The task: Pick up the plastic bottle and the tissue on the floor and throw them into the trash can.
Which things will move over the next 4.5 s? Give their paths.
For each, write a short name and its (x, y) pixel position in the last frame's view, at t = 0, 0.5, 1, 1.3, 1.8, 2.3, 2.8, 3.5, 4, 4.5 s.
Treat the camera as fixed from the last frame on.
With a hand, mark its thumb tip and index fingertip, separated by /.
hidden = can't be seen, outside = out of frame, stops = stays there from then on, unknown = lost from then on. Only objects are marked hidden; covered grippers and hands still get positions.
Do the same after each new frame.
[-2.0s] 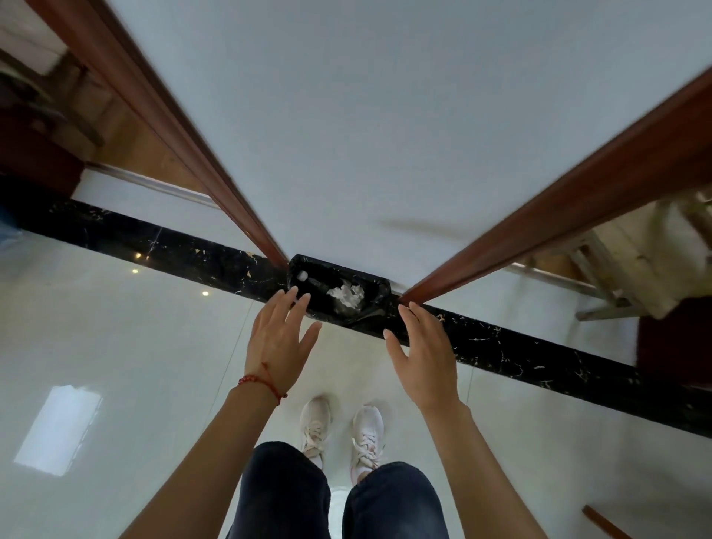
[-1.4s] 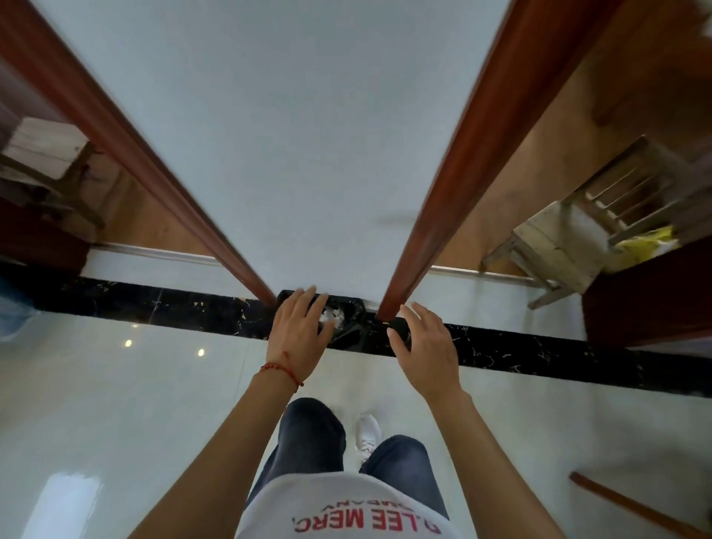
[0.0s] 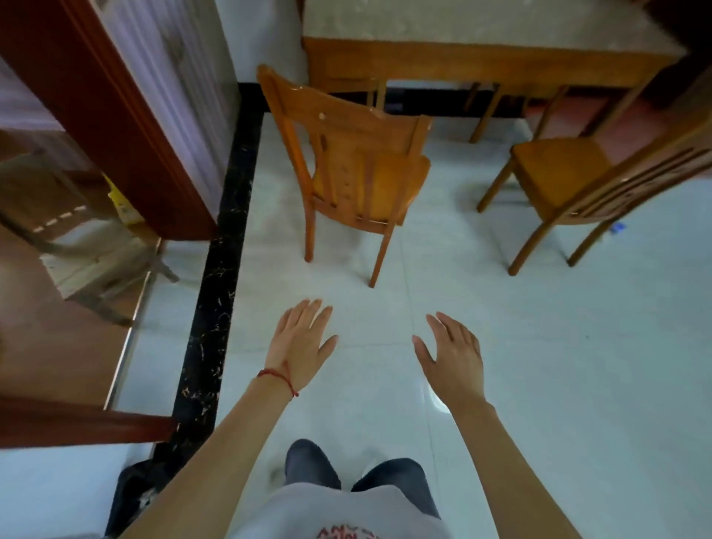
left hand: (335, 330)/(328, 299) (489, 338)/(487, 309) (584, 329)/(594, 310) (644, 357)/(664, 343) outside outside outside outside outside outside
right hand: (418, 338)/(430, 319) (559, 385)/(578, 374) (648, 403)/(673, 411) outside outside outside outside outside outside outside

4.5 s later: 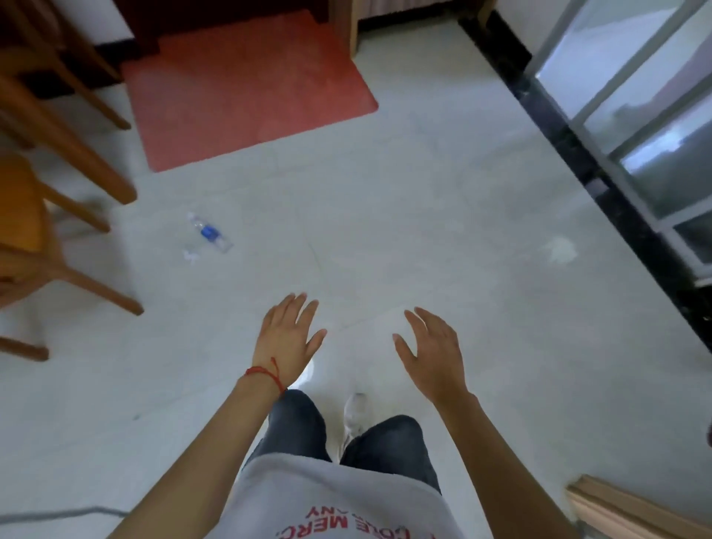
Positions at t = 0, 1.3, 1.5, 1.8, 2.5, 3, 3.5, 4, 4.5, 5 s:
left hand: (329, 324)/(310, 311) (169, 80)/(174, 122) (149, 54)/(158, 98) (144, 75)/(142, 106) (148, 170)/(151, 191) (193, 236)/(182, 241) (191, 246)/(184, 255) (198, 251)/(199, 251) (194, 253)/(194, 256) (187, 245)/(187, 247)
right hand: (397, 334)/(408, 313) (231, 82)/(234, 75) (203, 51)/(201, 46) (177, 58)/(172, 55) (179, 152)/(174, 149) (206, 195)/(201, 192) (205, 215)/(198, 212) (207, 216)/(204, 213) (196, 230)/(201, 221) (188, 216)/(190, 208)

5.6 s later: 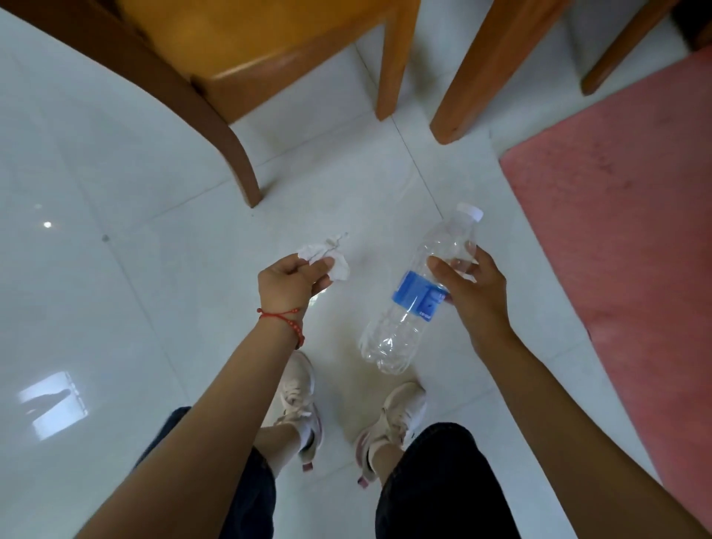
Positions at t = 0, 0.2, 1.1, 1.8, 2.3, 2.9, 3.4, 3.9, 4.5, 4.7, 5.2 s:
clear plastic bottle with blue label: (419, 295) (413, 315) hidden hidden hidden hidden hidden hidden hidden hidden hidden
crumpled white tissue: (326, 258) (294, 263) hidden hidden hidden hidden hidden hidden hidden hidden hidden
left hand: (330, 262)/(319, 264) (300, 268)/(281, 272) unknown

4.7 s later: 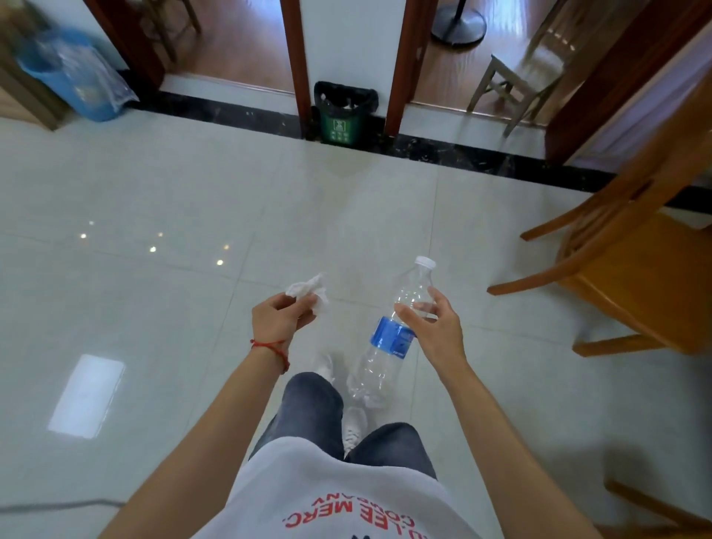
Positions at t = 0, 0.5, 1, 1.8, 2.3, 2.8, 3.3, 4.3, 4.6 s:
clear plastic bottle with blue label: (392, 336) (384, 218) (381, 136) (358, 77) (353, 97) (352, 108) (346, 100) stops
crumpled white tissue: (309, 292) (316, 114) (329, 16) outside outside (317, 17) (321, 24) (340, 26) (340, 26)
left hand: (316, 297)/(311, 292) (320, 139)/(316, 140) (330, 52)/(328, 50) outside (316, 21)/(312, 20) (315, 45)/(313, 47) (319, 53)/(318, 52) (335, 54)/(335, 60) (337, 52)/(333, 52)
right hand: (397, 303)/(426, 284) (385, 149)/(411, 149) (385, 55)/(405, 62) outside/(375, 10) (357, 36)/(371, 50) (355, 60)/(365, 75) (358, 64)/(361, 74) (360, 64)/(367, 65) (361, 55)/(368, 54)

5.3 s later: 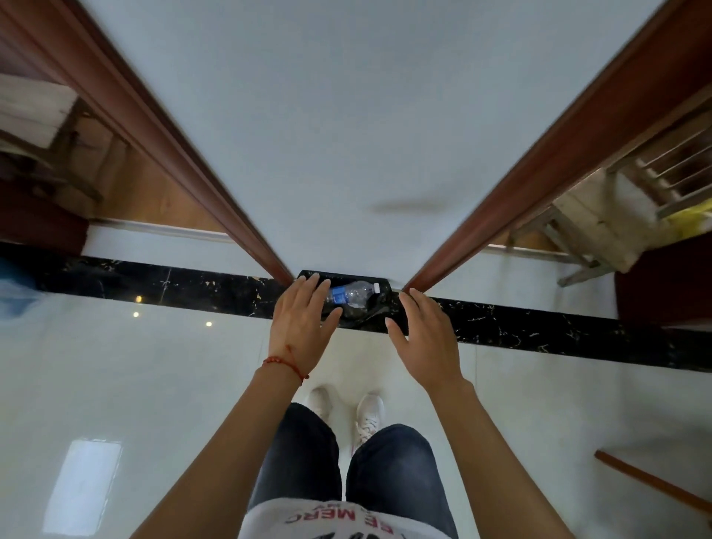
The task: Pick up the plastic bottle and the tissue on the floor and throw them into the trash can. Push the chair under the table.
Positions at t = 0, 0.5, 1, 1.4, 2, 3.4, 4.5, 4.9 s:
orange-brown wooden dining chair: (656, 483) (656, 483) (656, 483) (656, 483) (656, 483) (656, 483) outside outside
left hand: (336, 308)/(324, 281) (355, 300)/(344, 263) (414, 338)/(427, 298) (494, 478)/(523, 433) outside outside outside outside
right hand: (390, 318)/(403, 294) (444, 321)/(462, 292) (501, 427)/(539, 409) outside outside outside outside outside

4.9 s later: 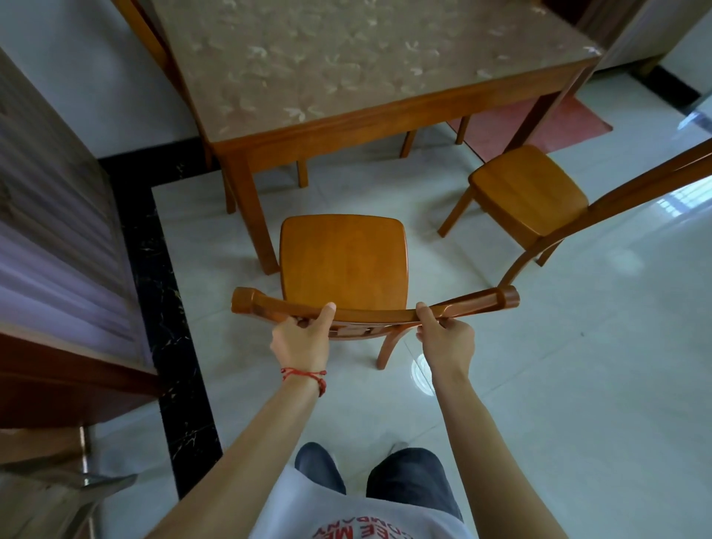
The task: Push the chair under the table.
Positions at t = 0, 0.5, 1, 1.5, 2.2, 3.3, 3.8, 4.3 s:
orange-brown wooden dining chair: (348, 292) (370, 269) (393, 244) (390, 207) (380, 170) (382, 153) (385, 149) (391, 145)
left hand: (327, 298)/(315, 313) (379, 265)/(365, 278) (419, 230)/(414, 251) (413, 175)/(417, 195) (390, 114)/(395, 127) (383, 85)/(386, 102) (384, 81)/(387, 96) (390, 78)/(391, 97)
right hand: (424, 301)/(418, 322) (463, 260)/(461, 275) (489, 216)/(486, 234) (475, 164)/(476, 181) (444, 106)/(447, 123) (432, 77)/(435, 90) (433, 74)/(436, 96) (437, 71)/(442, 86)

